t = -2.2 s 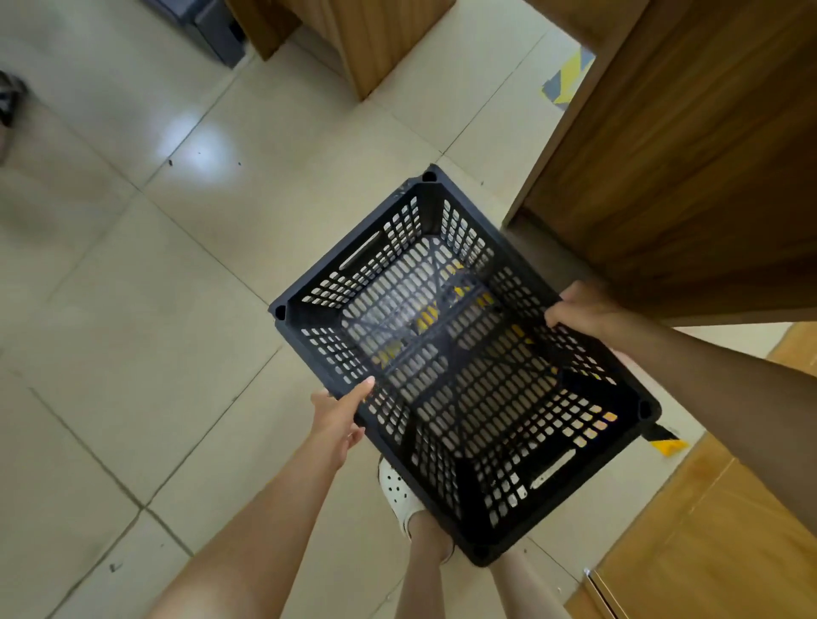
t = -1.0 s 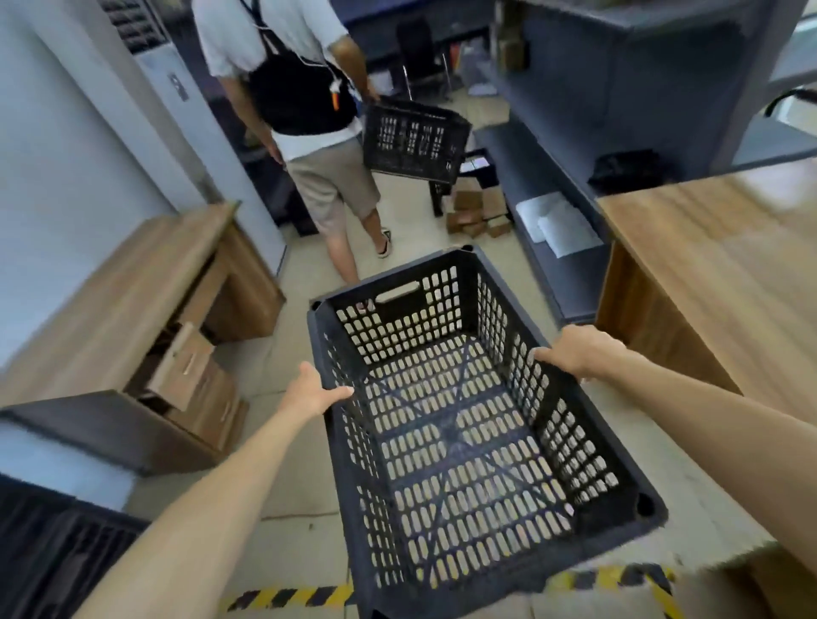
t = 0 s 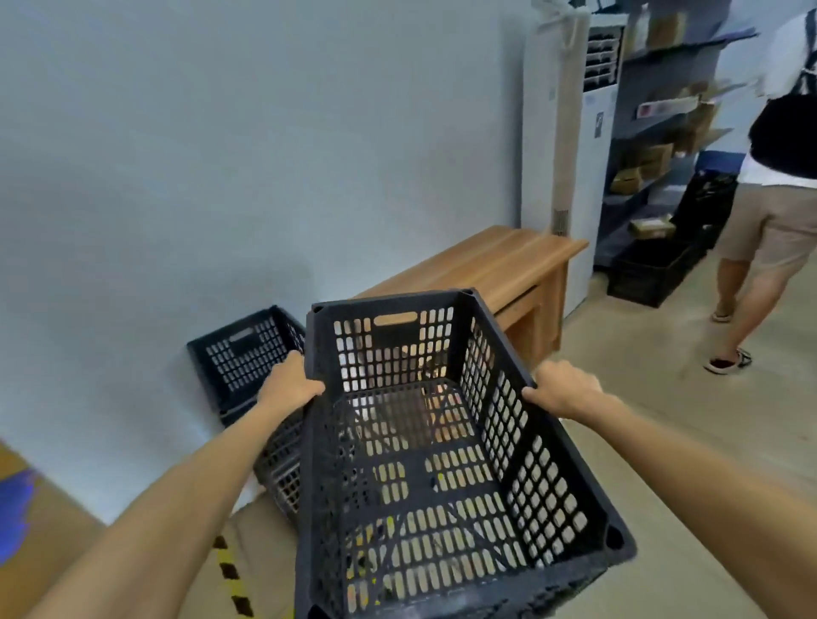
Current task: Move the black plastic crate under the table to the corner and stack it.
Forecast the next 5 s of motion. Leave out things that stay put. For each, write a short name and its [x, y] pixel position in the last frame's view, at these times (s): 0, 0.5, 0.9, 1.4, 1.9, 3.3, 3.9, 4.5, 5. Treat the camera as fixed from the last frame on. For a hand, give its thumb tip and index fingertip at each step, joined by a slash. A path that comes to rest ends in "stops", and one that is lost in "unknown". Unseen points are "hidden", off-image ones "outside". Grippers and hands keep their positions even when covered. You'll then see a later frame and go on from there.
black plastic crate: [434, 459] [326, 381] [259, 338] [236, 311] [237, 307] [229, 304] [238, 312] [238, 309] [237, 303]
left hand: [323, 388]/[308, 375] [218, 345]/[205, 339] [158, 302]/[145, 300] [147, 288]/[137, 287] [157, 279]/[151, 279] [144, 274]/[135, 278] [157, 290]/[138, 288] [165, 301]/[138, 283] [161, 315]/[150, 299]
right hand: [523, 388]/[541, 392] [384, 316]/[398, 320] [310, 268]/[324, 271] [277, 253]/[285, 249] [275, 254]/[284, 253] [264, 237]/[273, 236] [268, 247]/[278, 250] [267, 248]/[276, 248] [282, 264]/[274, 247]

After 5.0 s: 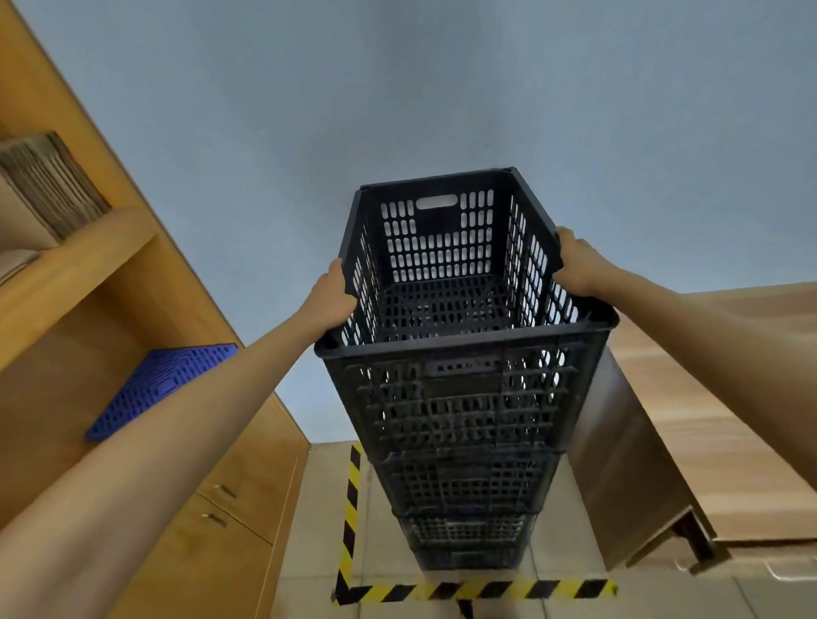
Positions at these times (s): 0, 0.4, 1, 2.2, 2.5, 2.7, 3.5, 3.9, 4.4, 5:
black plastic crate: [453, 319] [457, 324] [460, 328] [470, 299] [475, 303] [475, 301] [472, 320] [496, 307] [531, 311] [539, 311]
black plastic crate: [466, 485] [466, 485] [466, 485] [508, 432] [507, 444] [511, 435] [516, 449] [499, 438] [507, 431] [511, 433]
black plastic crate: [467, 530] [467, 530] [467, 530] [502, 494] [505, 503] [503, 499] [496, 510] [503, 498] [520, 481] [526, 481]
black plastic crate: [468, 556] [468, 556] [468, 556] [537, 527] [540, 538] [537, 534] [522, 559] [543, 540] [580, 521] [587, 507]
left hand: [345, 304]/[344, 266] [343, 307]/[351, 265] [345, 311]/[350, 272] [583, 282]/[553, 257] [584, 289]/[566, 270] [584, 297]/[563, 274] [599, 319]/[571, 297] [604, 298]/[567, 284] [580, 304]/[564, 296] [560, 307]/[537, 299]
right hand: [559, 273]/[557, 229] [581, 285]/[568, 240] [581, 294]/[573, 249] [561, 272]/[526, 242] [563, 268]/[550, 244] [565, 274]/[560, 250] [578, 284]/[574, 264] [578, 293]/[575, 262] [573, 296]/[568, 257] [551, 307]/[548, 270]

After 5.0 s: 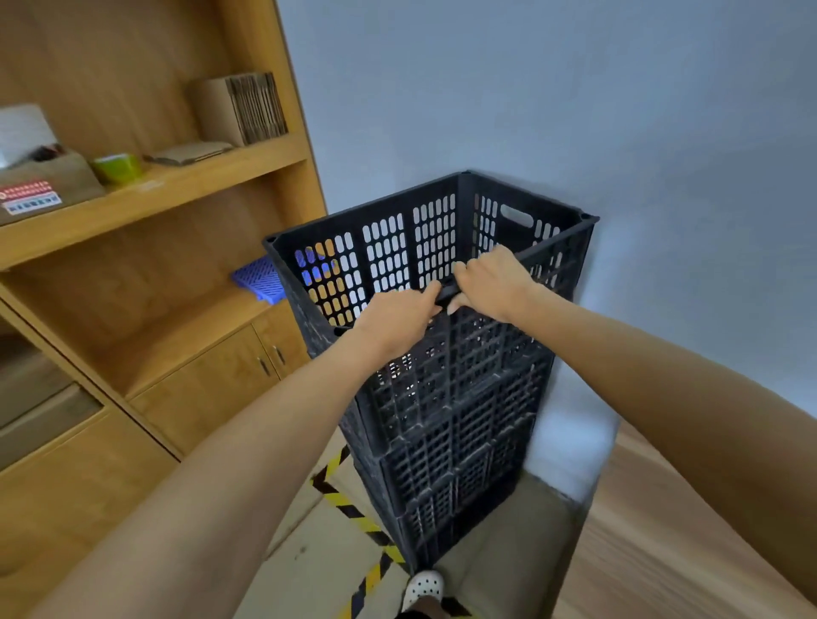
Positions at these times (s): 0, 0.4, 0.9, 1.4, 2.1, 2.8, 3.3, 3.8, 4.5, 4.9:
black plastic crate: [428, 300] [411, 294] [376, 285] [319, 300] [299, 305] [287, 310] [315, 300] [332, 294] [354, 295] [381, 289]
black plastic crate: [447, 428] [418, 429] [382, 420] [310, 431] [293, 426] [272, 426] [288, 413] [308, 410] [323, 412] [348, 408]
black plastic crate: [449, 482] [431, 475] [384, 464] [303, 473] [284, 473] [252, 465] [268, 449] [288, 441] [303, 447] [330, 440]
black plastic crate: [453, 521] [436, 510] [382, 495] [296, 502] [296, 502] [237, 490] [254, 470] [274, 462] [289, 470] [314, 464]
left hand: [437, 302]/[429, 288] [368, 299]/[358, 287] [315, 291]/[321, 279] [254, 289]/[251, 293] [249, 274]/[224, 305] [251, 273]/[225, 302] [279, 251]/[258, 273] [287, 247]/[266, 273] [310, 253]/[280, 282] [339, 257]/[316, 290]
right hand: [445, 304]/[471, 276] [384, 299]/[418, 283] [324, 299]/[367, 283] [270, 307]/[317, 301] [322, 302]/[372, 316] [312, 312]/[361, 334] [319, 301]/[361, 334] [327, 306]/[381, 320] [362, 309]/[403, 269] [406, 302]/[457, 301]

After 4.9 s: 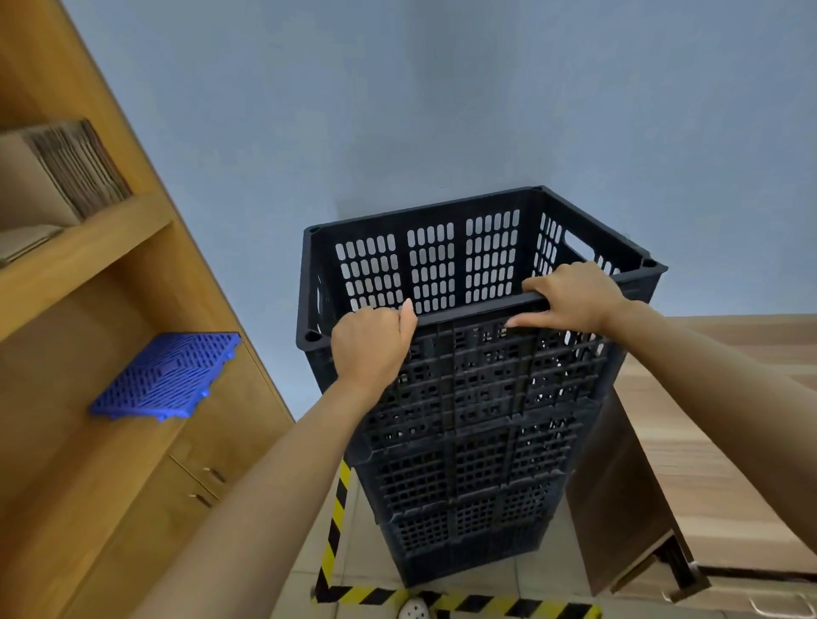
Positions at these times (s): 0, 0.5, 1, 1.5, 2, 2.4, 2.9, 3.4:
black plastic crate: [466, 319] [456, 304] [408, 297] [412, 296] [436, 289] [430, 289] [407, 281] [416, 277]
black plastic crate: [470, 466] [453, 434] [399, 426] [393, 419] [427, 403] [417, 405] [386, 397] [392, 394]
black plastic crate: [470, 514] [454, 482] [396, 470] [381, 460] [417, 445] [409, 447] [380, 436] [383, 433]
black plastic crate: [470, 553] [455, 513] [393, 499] [372, 486] [411, 470] [402, 472] [374, 461] [375, 457]
left hand: [405, 303]/[388, 352] [383, 281]/[364, 326] [337, 265]/[316, 301] [369, 290]/[346, 300] [405, 279]/[387, 299] [391, 272]/[369, 299] [350, 257]/[333, 280] [362, 262]/[345, 280]
right hand: [506, 320]/[533, 302] [482, 307]/[527, 293] [424, 307]/[472, 301] [439, 302]/[482, 283] [477, 290]/[517, 279] [463, 292]/[507, 277] [422, 290]/[462, 282] [433, 285]/[468, 277]

